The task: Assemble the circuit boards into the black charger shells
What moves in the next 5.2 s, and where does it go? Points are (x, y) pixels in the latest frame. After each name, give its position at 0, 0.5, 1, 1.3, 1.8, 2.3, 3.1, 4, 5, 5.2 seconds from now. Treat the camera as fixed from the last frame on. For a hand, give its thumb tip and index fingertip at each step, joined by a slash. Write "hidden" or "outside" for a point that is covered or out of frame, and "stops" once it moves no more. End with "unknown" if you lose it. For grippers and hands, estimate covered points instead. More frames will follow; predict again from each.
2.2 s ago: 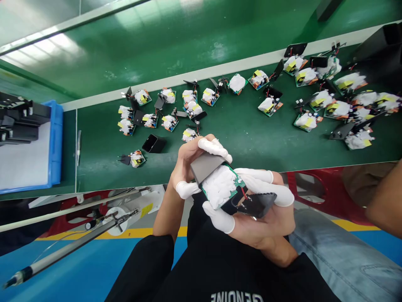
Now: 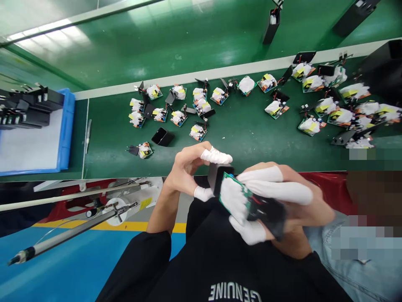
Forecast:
black charger shell: (217, 178) (220, 179) (220, 176) (219, 175) (218, 174) (219, 173) (227, 175) (218, 167) (203, 161) (207, 165)
white-coated circuit board with black plug cap: hidden hidden (237, 196) (234, 192) (232, 188) (232, 185) (232, 179) (227, 166) (217, 157) (220, 160)
left hand: (207, 215)/(220, 159) (199, 220)/(210, 159) (213, 220)/(219, 159) (218, 224)/(225, 159) (220, 222)/(226, 162) (223, 217)/(229, 157) (230, 212)/(227, 159) (227, 175)/(222, 153) (207, 169)/(207, 152) (215, 175)/(211, 154)

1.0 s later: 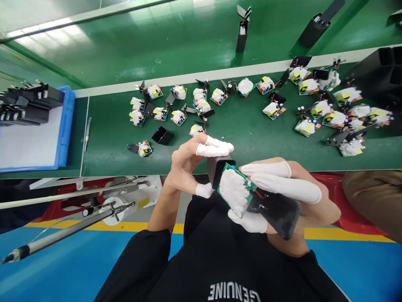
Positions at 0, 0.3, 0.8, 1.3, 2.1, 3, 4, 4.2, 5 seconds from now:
black charger shell: (219, 172) (218, 171) (217, 170) (218, 169) (226, 171) (217, 164) (203, 159) (206, 163) (206, 158)
white-coated circuit board with black plug cap: (236, 190) (232, 185) (230, 183) (231, 180) (231, 175) (226, 163) (216, 156) (219, 158) (224, 156)
left hand: (212, 214)/(218, 156) (216, 218)/(224, 155) (218, 216)/(225, 158) (221, 211)/(228, 153) (228, 207)/(226, 156) (226, 172)/(221, 150) (206, 167)/(206, 150) (214, 173)/(210, 151) (211, 169)/(212, 147)
right hand: (228, 200)/(242, 178) (225, 199)/(254, 178) (228, 193)/(245, 175) (229, 189)/(242, 168) (227, 190)/(237, 152) (234, 167)/(240, 171) (220, 160)/(219, 158) (218, 166)/(210, 151) (218, 170)/(228, 138)

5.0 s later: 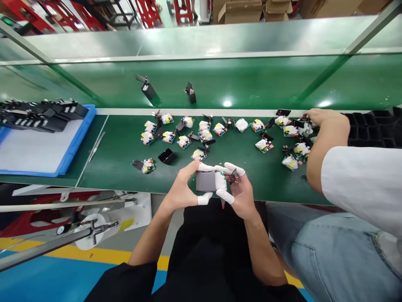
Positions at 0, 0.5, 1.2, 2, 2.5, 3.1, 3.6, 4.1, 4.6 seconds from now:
black charger shell: (205, 181) (214, 186) (213, 188) (213, 187) (213, 187) (214, 188) (220, 186) (221, 191) (220, 191)
white-coated circuit board with black plug cap: (221, 181) (229, 195) (219, 194) (216, 192) (216, 191) (217, 190) (223, 187) (227, 189) (223, 190)
left hand: (209, 193)/(212, 172) (214, 202)/(213, 174) (217, 209)/(218, 177) (217, 208)/(218, 176) (218, 214)/(218, 177) (218, 215)/(219, 177) (223, 208)/(218, 176) (227, 209)/(223, 180) (227, 211)/(221, 181)
right hand: (216, 194)/(226, 166) (228, 215)/(238, 181) (216, 212)/(224, 183) (215, 205)/(218, 183) (215, 203)/(217, 182) (214, 202)/(216, 179) (222, 203)/(239, 171) (222, 196)/(225, 176) (219, 197)/(224, 176)

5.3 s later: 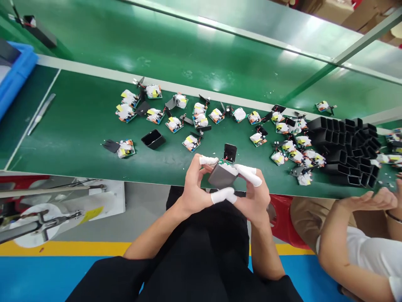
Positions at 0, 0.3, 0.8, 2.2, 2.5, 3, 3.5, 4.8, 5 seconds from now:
black charger shell: (222, 177) (236, 184) (243, 173) (243, 175) (244, 176) (238, 183) (236, 181) (239, 177) (238, 176)
white-coated circuit board with black plug cap: (227, 164) (238, 168) hidden hidden hidden hidden hidden hidden hidden
left hand: (233, 194)/(217, 163) (228, 207)/(230, 160) (238, 186)/(231, 158) (237, 182)/(230, 160) (240, 179)/(233, 161) (244, 174)/(237, 165) (240, 171)/(235, 164) (233, 188)/(228, 164) (232, 188)/(227, 166)
right hand: (224, 188)/(239, 168) (235, 208)/(248, 167) (252, 180)/(244, 162) (259, 178)/(246, 166) (255, 183)/(247, 170) (233, 195)/(237, 181) (233, 194)/(235, 180) (251, 180)/(242, 163) (251, 179)/(242, 163)

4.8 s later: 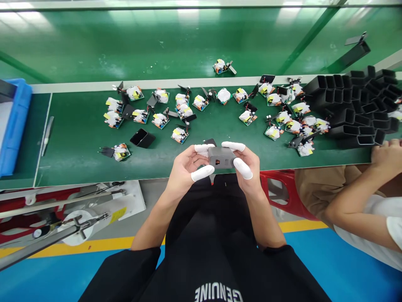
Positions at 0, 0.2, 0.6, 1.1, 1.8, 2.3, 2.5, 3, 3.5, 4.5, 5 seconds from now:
black charger shell: (221, 158) (220, 157) (219, 156) (213, 156) (203, 162) (203, 163) (203, 164) (195, 171) (199, 171) (197, 172) (169, 156)
white-coated circuit board with black plug cap: hidden hidden hidden (218, 147) (212, 154) (212, 161) (211, 161) (207, 165) (211, 167) (211, 166) (173, 149)
left hand: (215, 169)/(210, 148) (214, 170)/(209, 149) (211, 165)/(210, 150) (219, 179)/(209, 148) (206, 171)/(203, 152) (200, 166)/(208, 158) (200, 164)/(208, 156) (199, 170)/(199, 166) (195, 171)/(200, 171) (203, 173)/(199, 170) (179, 155)/(173, 142)
right hand: (232, 158)/(225, 145) (231, 157)/(224, 144) (228, 156)/(223, 145) (217, 172)/(225, 153) (215, 162)/(220, 169) (214, 165)/(213, 164) (211, 166)/(214, 162) (204, 176)/(214, 167) (206, 179)/(211, 163) (206, 180)/(213, 166) (171, 102)/(179, 101)

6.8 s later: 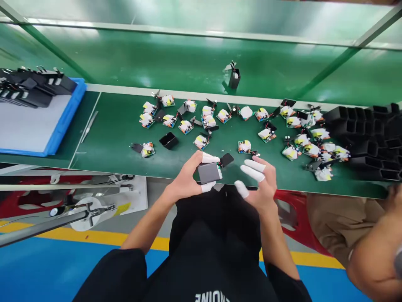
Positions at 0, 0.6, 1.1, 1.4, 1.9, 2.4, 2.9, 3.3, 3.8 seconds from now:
black charger shell: (208, 173) (217, 174) (219, 171) (219, 173) (222, 173) (219, 173) (221, 177) (218, 182) (224, 181)
white-coated circuit board with black plug cap: (219, 170) (226, 177) (228, 174) (227, 176) (231, 177) (232, 173) (233, 175) (228, 180) (234, 180)
left hand: (215, 183)/(218, 160) (223, 189)/(221, 167) (224, 185)/(222, 164) (223, 187)/(222, 166) (226, 188)/(227, 164) (226, 186)/(227, 164) (231, 191)/(224, 166) (226, 201)/(221, 172) (230, 206)/(218, 165)
right hand: (236, 178)/(243, 166) (225, 182)/(229, 173) (233, 171)/(233, 171) (228, 179)/(232, 173) (230, 187)/(234, 174) (235, 184)/(233, 167) (233, 187)/(229, 165) (226, 199)/(228, 168) (229, 198)/(235, 172)

